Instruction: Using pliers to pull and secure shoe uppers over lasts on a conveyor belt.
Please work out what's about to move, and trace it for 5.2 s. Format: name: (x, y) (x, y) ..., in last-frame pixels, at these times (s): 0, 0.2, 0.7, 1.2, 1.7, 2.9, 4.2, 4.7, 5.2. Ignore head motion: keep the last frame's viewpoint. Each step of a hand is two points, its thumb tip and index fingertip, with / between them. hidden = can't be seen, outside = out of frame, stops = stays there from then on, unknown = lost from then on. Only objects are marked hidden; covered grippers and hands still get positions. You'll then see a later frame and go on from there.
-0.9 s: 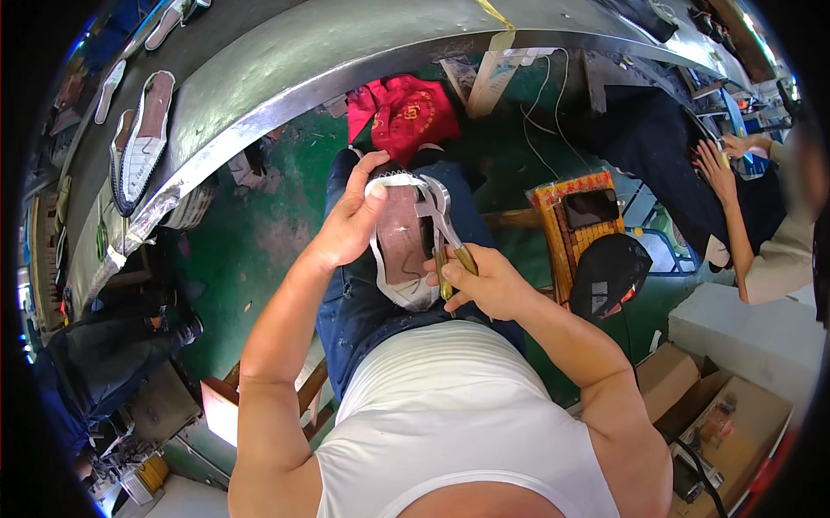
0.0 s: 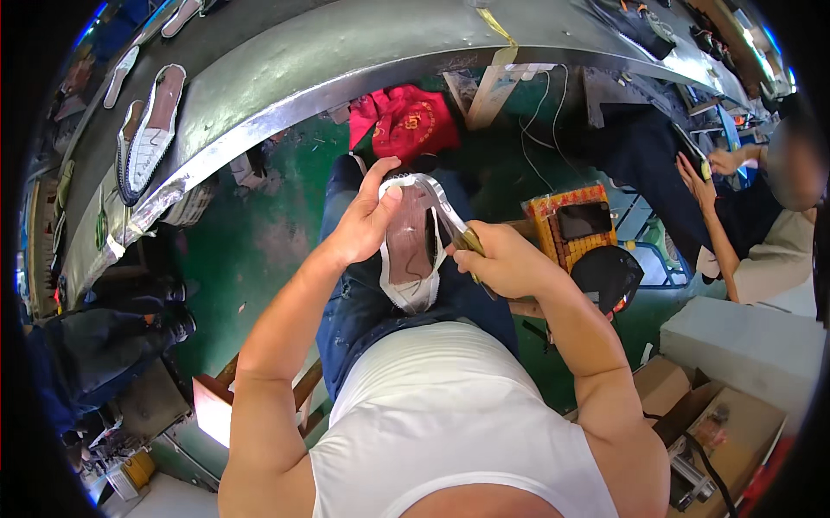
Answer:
black shoe with white edging on a last: (411, 242) (411, 239) (400, 235) (392, 238) (404, 232) (411, 216) (393, 246) (390, 258) (428, 316)
metal lasting pliers with yellow handles: (454, 228) (451, 227) (432, 210) (418, 201) (447, 209) (443, 205) (429, 225) (429, 270) (503, 303)
left hand: (400, 191)/(397, 161) (401, 189)/(398, 163) (383, 183)/(380, 160) (365, 186)/(364, 159) (374, 215)/(397, 165) (384, 197)/(404, 150) (378, 204)/(378, 177) (386, 223)/(371, 185) (448, 368)/(427, 301)
right hand: (456, 256)/(451, 252) (455, 250)/(445, 245) (434, 233)/(428, 232) (417, 211)/(419, 202) (446, 230)/(453, 235) (445, 231)/(443, 228) (424, 237)/(426, 222) (447, 295)/(446, 279) (441, 338)/(459, 291)

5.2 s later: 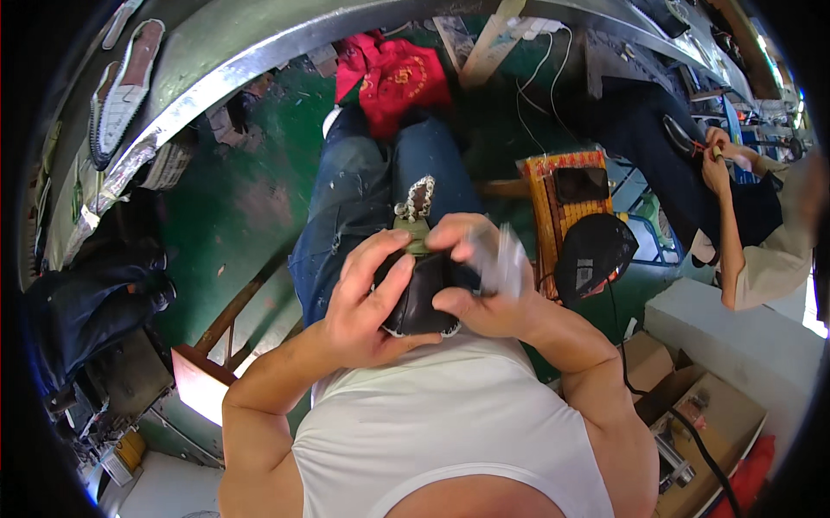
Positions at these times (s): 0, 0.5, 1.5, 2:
black shoe with white edging on a last: (416, 275) (407, 240) (429, 176) (426, 172)
metal lasting pliers with yellow handles: (503, 263) (478, 230) (465, 186) (458, 178)
left hand: (437, 335)/(416, 257) (425, 295)/(401, 208) (426, 180)/(431, 93) (423, 176)/(426, 94)
right hand: (430, 300)/(453, 247) (444, 257)/(456, 211) (480, 223)/(481, 199) (456, 198)/(467, 192)

